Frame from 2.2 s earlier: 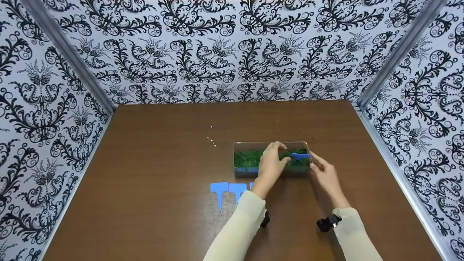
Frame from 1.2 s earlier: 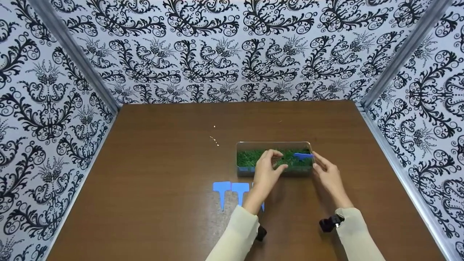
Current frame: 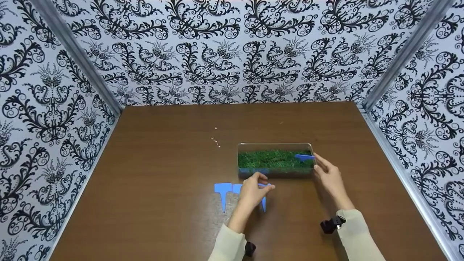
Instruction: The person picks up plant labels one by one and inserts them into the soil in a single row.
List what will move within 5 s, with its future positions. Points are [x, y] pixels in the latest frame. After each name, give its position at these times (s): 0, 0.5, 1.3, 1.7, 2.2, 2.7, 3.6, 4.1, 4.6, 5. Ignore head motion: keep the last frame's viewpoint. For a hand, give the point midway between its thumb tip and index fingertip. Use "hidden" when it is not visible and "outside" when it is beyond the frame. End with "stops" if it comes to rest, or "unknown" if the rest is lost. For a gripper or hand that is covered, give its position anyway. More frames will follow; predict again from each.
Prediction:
left hand: [272, 185] [269, 192] [268, 195] [268, 196] [268, 197] [268, 202] [264, 198] [262, 199] [263, 202] [264, 203]

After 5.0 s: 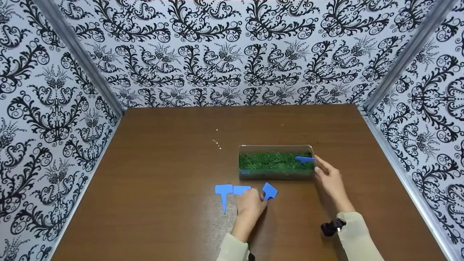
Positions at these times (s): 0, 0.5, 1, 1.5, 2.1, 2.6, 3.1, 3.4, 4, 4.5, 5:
blue T-shaped plant label: [269, 193] [271, 194] [272, 191] [271, 190] [271, 189] [271, 188] [272, 187] [271, 185] [271, 182] [272, 180] [272, 178]
left hand: [264, 205] [267, 203] [268, 199] [268, 197] [268, 194] [268, 193] [269, 191] [269, 190] [271, 187] [272, 185] [272, 182]

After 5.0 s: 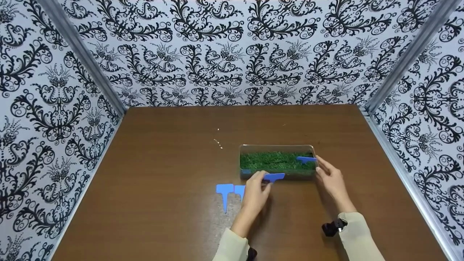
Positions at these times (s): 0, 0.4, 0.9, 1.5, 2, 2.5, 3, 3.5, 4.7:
blue T-shaped plant label: [273, 178] [275, 174] [276, 172] [279, 168] [280, 166] [281, 164] [283, 163] [284, 161] [286, 158]
left hand: [273, 182] [275, 178] [276, 176] [278, 172] [280, 170] [281, 168] [282, 166] [283, 165] [286, 162]

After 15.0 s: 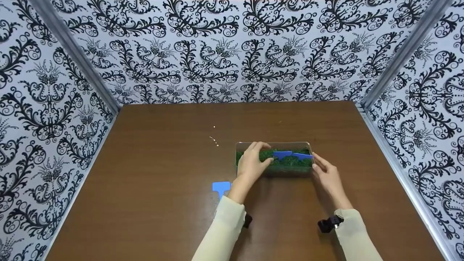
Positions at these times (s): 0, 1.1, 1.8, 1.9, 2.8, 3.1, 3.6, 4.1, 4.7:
left hand: [273, 155] [264, 161] [261, 166] [260, 167] [251, 178] [249, 182] [247, 184] [245, 187] [243, 189]

